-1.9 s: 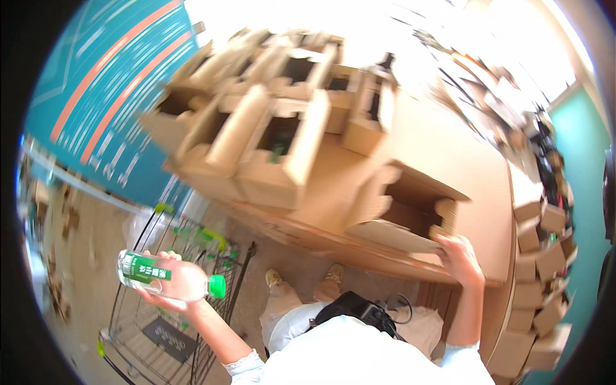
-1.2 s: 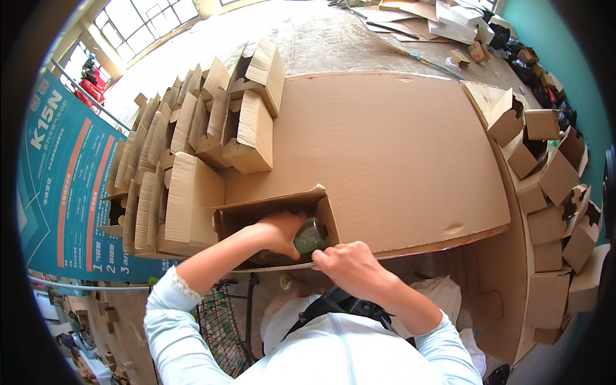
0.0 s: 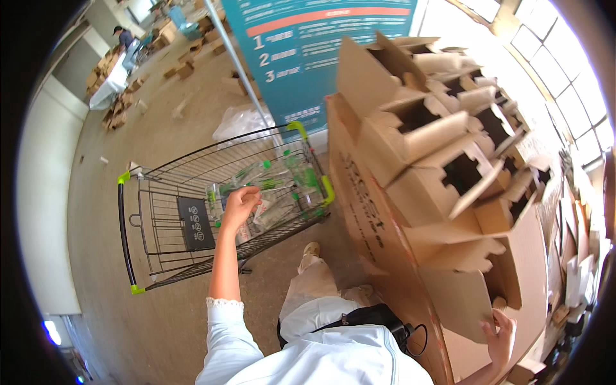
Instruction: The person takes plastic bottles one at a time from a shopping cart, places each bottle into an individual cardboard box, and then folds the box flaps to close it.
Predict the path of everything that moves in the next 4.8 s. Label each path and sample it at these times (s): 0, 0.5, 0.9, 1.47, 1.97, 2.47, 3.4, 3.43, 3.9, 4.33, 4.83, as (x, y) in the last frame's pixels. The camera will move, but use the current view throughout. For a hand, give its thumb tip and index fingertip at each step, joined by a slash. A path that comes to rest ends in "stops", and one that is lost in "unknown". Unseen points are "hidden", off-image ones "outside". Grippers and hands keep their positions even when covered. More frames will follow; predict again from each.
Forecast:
wide brown cardboard box: (472, 284) (482, 299) (480, 314) (469, 285) (477, 286) (484, 293) (481, 291) (482, 292) (477, 290) (474, 292) (502, 293)
clear bottle with green cap: (248, 175) (248, 175) (257, 173) (240, 186) (539, 289) (468, 306) (493, 291) (493, 291) hidden hidden hidden
left hand: (259, 193)/(258, 188) (261, 188)/(254, 174) (255, 189)/(251, 172) (245, 186)/(233, 183) (503, 302)/(518, 225) (450, 299)/(464, 287) (451, 281)/(474, 252) (456, 279)/(481, 248) (450, 289)/(482, 261) (442, 284)/(491, 268) (484, 279)/(518, 270)
right hand: (482, 327)/(491, 315) (487, 322)/(493, 317) (487, 332)/(494, 327) (465, 331)/(475, 312) (459, 327)/(466, 321) (468, 334)/(471, 335) (466, 329)/(491, 317) (470, 327)/(498, 319) (464, 322)/(488, 307) (450, 328)/(486, 304) (485, 326)/(515, 309)

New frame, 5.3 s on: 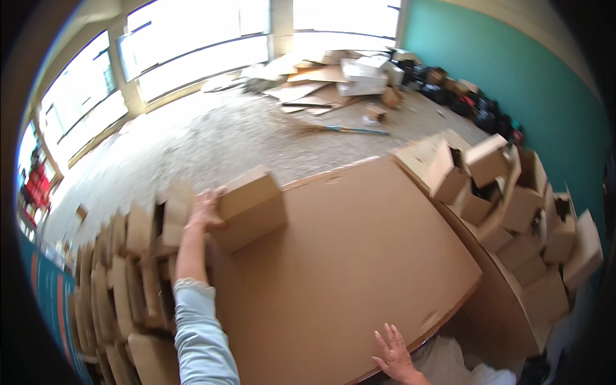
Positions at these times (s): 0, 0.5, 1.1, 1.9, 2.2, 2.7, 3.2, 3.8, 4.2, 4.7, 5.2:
large brown cardboard box: (525, 188) (525, 188) (548, 185) (259, 361) (269, 344) (304, 313) (299, 332) (283, 378) outside outside outside
clear bottle with green cap: hidden hidden hidden hidden outside outside outside hidden outside (253, 368) (279, 369)
left hand: (228, 228)/(224, 188) (219, 236)/(216, 194) (223, 351)/(209, 328) unknown
right hand: (375, 357)/(377, 331) (500, 197)/(509, 179) (522, 212)/(524, 212) (339, 358)/(334, 352) (350, 349)/(339, 328) (376, 319)/(367, 303) (381, 340)/(372, 326) (368, 382)/(362, 379) outside outside outside

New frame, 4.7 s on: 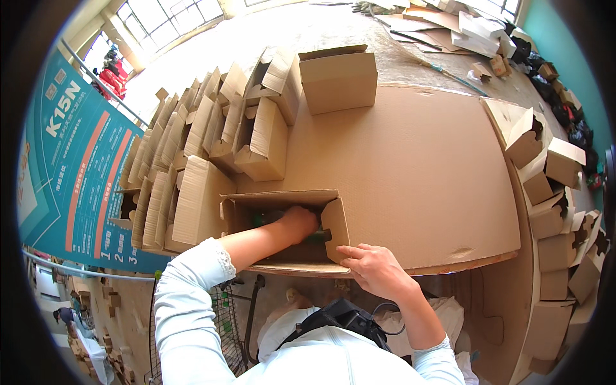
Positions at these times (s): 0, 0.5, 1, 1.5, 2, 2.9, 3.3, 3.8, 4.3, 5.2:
large brown cardboard box: (286, 229) (289, 225) (315, 213) (367, 180) (346, 207) (278, 219) (286, 230) (287, 219) (284, 219) (292, 223)
clear bottle with green cap: (289, 223) (314, 227) hidden hidden hidden (300, 225) (300, 225) (300, 225) (300, 225) hidden
clear bottle with green cap: (195, 308) (195, 308) (195, 308) (195, 308) (205, 304) (132, 313) (275, 183) (299, 241) (289, 240) hidden
left hand: (299, 233)/(302, 228) (299, 242)/(303, 231) (174, 319)/(173, 312) (208, 322)/(205, 321) (214, 309)/(207, 305) (134, 331)/(137, 298) (269, 225)/(258, 181) (289, 254)/(294, 240) (224, 246)/(215, 205) (278, 256)/(282, 195)
right hand: (355, 269)/(348, 264) (360, 259)/(350, 255) (388, 228)/(386, 221) (439, 188)/(434, 173) (398, 224)/(398, 214) (337, 257)/(332, 245) (328, 263)/(328, 255) (321, 264)/(327, 261) (349, 261)/(347, 225) (332, 238)/(337, 205)

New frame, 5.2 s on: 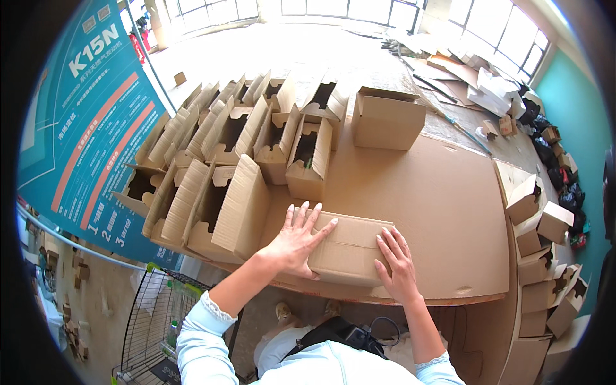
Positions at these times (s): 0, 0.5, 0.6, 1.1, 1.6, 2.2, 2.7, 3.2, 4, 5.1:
large brown cardboard box: (345, 247) (355, 242) (367, 233) (372, 156) (372, 153) (367, 154) (374, 155) (373, 153) (383, 152) (383, 152)
small narrow cardboard box: (524, 200) (524, 200) (524, 200) (524, 200) (524, 200) (524, 200) (523, 200) (513, 196) (370, 236) (376, 246)
left hand: (315, 276)/(334, 220) (321, 264)/(347, 216) (337, 250)/(362, 206) (348, 166)/(366, 128) (334, 163)/(352, 122) (325, 164)/(344, 121) (331, 167)/(352, 125) (342, 155)/(358, 128) (186, 343)/(176, 336) (220, 285)/(213, 295)
right hand: (373, 266)/(383, 237) (370, 289)/(385, 263) (382, 271)/(393, 256) (388, 186)/(395, 182) (425, 214)/(435, 203) (527, 210)/(536, 196) (514, 206)/(522, 207) (510, 228)/(512, 233) (415, 256)/(411, 251) (422, 282)/(419, 276)

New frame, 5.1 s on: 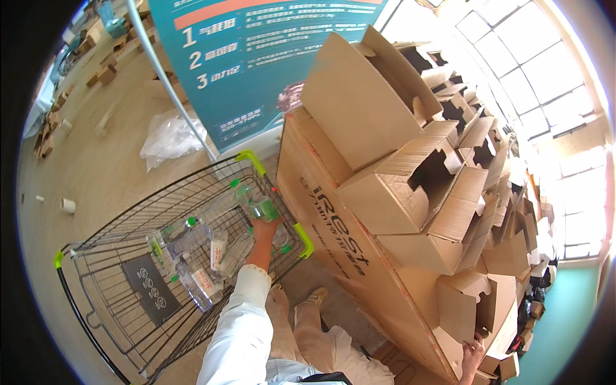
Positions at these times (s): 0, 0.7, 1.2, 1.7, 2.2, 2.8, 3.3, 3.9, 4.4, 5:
small narrow cardboard box: (466, 306) (474, 302) (477, 314) (478, 309) (489, 316) (477, 307) (476, 307) (472, 300) (489, 271) (496, 273)
clear bottle with green cap: (258, 206) (203, 246) (508, 303) (468, 310) (472, 307) (472, 307) hidden hidden hidden hidden
left hand: (282, 218)/(258, 217) (182, 258)/(192, 221) (500, 328)/(514, 299) (470, 323)/(460, 303) (484, 316)/(496, 294) (457, 308)/(456, 300) (462, 290)/(486, 269) (447, 296)/(480, 283) (468, 260)/(495, 252) (419, 317)/(438, 307)
right hand: (465, 346)/(466, 341) (468, 332)/(474, 329) (464, 334)/(467, 333) (465, 329)/(468, 328) (478, 331)/(497, 319) (476, 322)/(485, 312) (471, 312)/(494, 303) (458, 315)/(481, 290) (460, 323)/(480, 311) (435, 334)/(456, 324)

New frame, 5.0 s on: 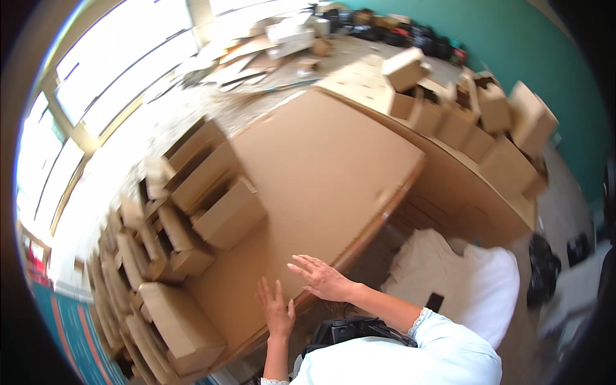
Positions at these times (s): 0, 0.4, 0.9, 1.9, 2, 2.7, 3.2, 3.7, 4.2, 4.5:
small brown cardboard box: (405, 70) (405, 70) (405, 70) (385, 47) (354, 81) (269, 224) (277, 247) (261, 260) (253, 286) (259, 285)
clear bottle with green cap: hidden hidden hidden hidden hidden outside (257, 378) outside outside (177, 311)
left hand: (291, 300)/(278, 280) (302, 287)/(295, 265) (323, 269)/(315, 250) (334, 255)/(325, 240) (333, 253)/(325, 239) outside (252, 381)/(260, 383) outside outside (202, 331)/(158, 298)
right hand: (308, 284)/(294, 262) (404, 227)/(410, 202) (421, 86)/(435, 76) (408, 64)/(406, 61) (393, 85)/(392, 88) (299, 232)/(298, 224) (286, 272)/(262, 257) (283, 281)/(270, 276) (289, 293)/(271, 294) (287, 285)/(275, 290)

